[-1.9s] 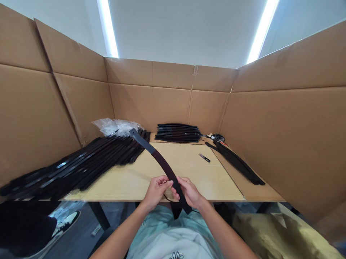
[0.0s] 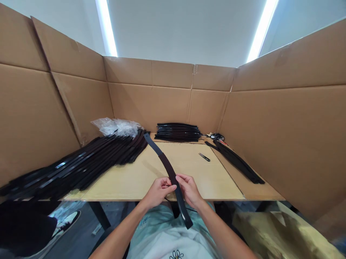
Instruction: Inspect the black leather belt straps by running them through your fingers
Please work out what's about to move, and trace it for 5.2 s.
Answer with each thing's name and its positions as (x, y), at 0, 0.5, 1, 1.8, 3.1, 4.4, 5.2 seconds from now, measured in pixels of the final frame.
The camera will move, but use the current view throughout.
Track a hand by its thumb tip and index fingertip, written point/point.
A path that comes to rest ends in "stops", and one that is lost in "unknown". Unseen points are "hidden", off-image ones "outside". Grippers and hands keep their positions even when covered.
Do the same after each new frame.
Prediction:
black strap with dark red wrapped middle: (170, 172) (170, 170) (172, 172) (173, 173) (173, 170) (174, 168) (167, 165)
right hand: (175, 177)/(174, 177) (175, 178)/(174, 175) (178, 173)/(176, 180) (178, 173)/(176, 178) (174, 180)/(176, 174) (177, 176)/(174, 179) (173, 185)/(172, 176)

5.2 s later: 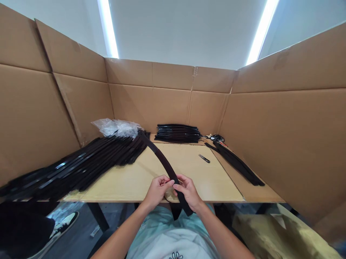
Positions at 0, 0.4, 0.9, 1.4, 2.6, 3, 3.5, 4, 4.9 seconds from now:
black strap with dark red wrapped middle: (167, 166) (168, 169) (171, 168) (165, 164) (170, 179) (174, 186) (166, 182) (145, 163) (167, 175)
plain black curved strap: hidden hidden hidden hidden hidden hidden (227, 163) (181, 168) (196, 164)
thin black cord: hidden hidden hidden hidden hidden (198, 204) (191, 204) (169, 184) (192, 179)
left hand: (176, 181)/(170, 186) (174, 179)/(168, 186) (173, 181)/(168, 187) (178, 184)/(175, 177) (179, 190)/(178, 180) (178, 195)/(179, 186) (169, 188)/(171, 179) (149, 168)/(150, 160) (172, 184)/(173, 177)
right hand: (173, 186)/(172, 178) (175, 181)/(171, 175) (173, 187)/(174, 178) (179, 186)/(176, 178) (177, 191)/(178, 185) (229, 169)/(227, 161) (233, 176)/(234, 173) (182, 181)/(177, 181) (201, 179)/(202, 180)

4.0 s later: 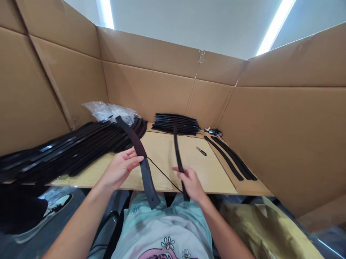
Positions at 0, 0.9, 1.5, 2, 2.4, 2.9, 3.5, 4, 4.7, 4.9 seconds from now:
black strap with dark red wrapped middle: (141, 152) (163, 166) (164, 168) stops
plain black curved strap: (179, 160) (195, 156) (193, 159) (189, 162) stops
small thread snips: (202, 151) (202, 151) (202, 151) (201, 152) (200, 152) (173, 184) (169, 178) stops
thin black cord: (165, 175) (188, 171) stops
left hand: (145, 158)/(146, 150) (168, 174)/(169, 167) (169, 177)/(170, 171) stops
right hand: (178, 173)/(173, 171) (196, 171)/(197, 172) (194, 171)/(200, 171) unknown

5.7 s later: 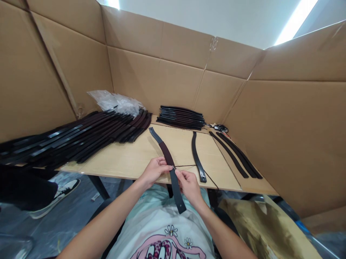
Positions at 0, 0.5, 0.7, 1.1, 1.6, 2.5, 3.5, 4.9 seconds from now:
black strap with dark red wrapped middle: (169, 160) (168, 161) (163, 158) (155, 153) (149, 152) (148, 151) (149, 151) (177, 147)
plain black curved strap: (196, 157) (196, 157) (195, 154) (203, 152) (210, 152) (214, 157) stops
small thread snips: (185, 166) (190, 163) (194, 162) (209, 163) (217, 160) (217, 166) stops
thin black cord: (195, 165) (184, 165) (187, 165) (198, 161) (209, 157) stops
left hand: (174, 169)/(174, 164) (173, 167)/(172, 161) (168, 165)/(166, 160) (159, 161)/(160, 155) (150, 161)/(152, 154) (150, 158)/(153, 151) (151, 158)/(152, 152) (157, 164)/(156, 167)

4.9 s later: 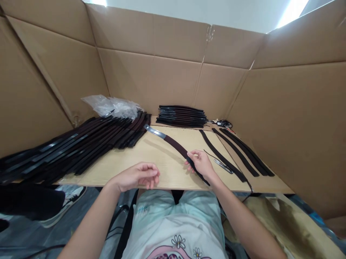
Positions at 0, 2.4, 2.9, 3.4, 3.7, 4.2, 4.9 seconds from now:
black strap with dark red wrapped middle: (180, 149) (187, 146) (186, 146) (186, 146) (185, 146) (188, 146) (186, 151)
right hand: (186, 153)/(187, 157) (199, 154)/(199, 159) (197, 154)/(199, 158) (196, 154)/(198, 158) (197, 155)/(198, 158) (200, 154)/(200, 159) (197, 159)/(198, 164)

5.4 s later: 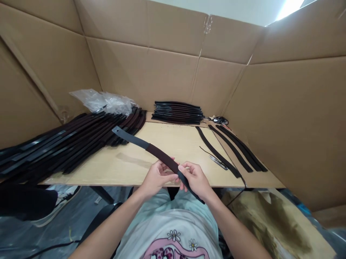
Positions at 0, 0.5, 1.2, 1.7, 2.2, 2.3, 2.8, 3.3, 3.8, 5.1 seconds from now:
black strap with dark red wrapped middle: (162, 157) (161, 158) (156, 166) (154, 170) (149, 167) stops
small thread snips: (219, 163) (219, 163) (219, 163) (219, 163) (216, 161) (216, 161) (203, 153) (178, 164) stops
left hand: (178, 175)/(174, 161) (178, 172)/(176, 166) (178, 179)/(179, 173) (175, 179)/(178, 173) (170, 172)/(171, 166) (170, 172)/(170, 166) (170, 169)/(169, 164) stops
right hand: (178, 166)/(179, 172) (176, 166)/(176, 171) (177, 171)/(179, 177) (176, 171)/(176, 174) (221, 165)/(215, 161) (220, 165)/(215, 162) (205, 155)/(200, 153) (181, 168)/(176, 159) (181, 169)/(176, 163) (181, 169)/(174, 163)

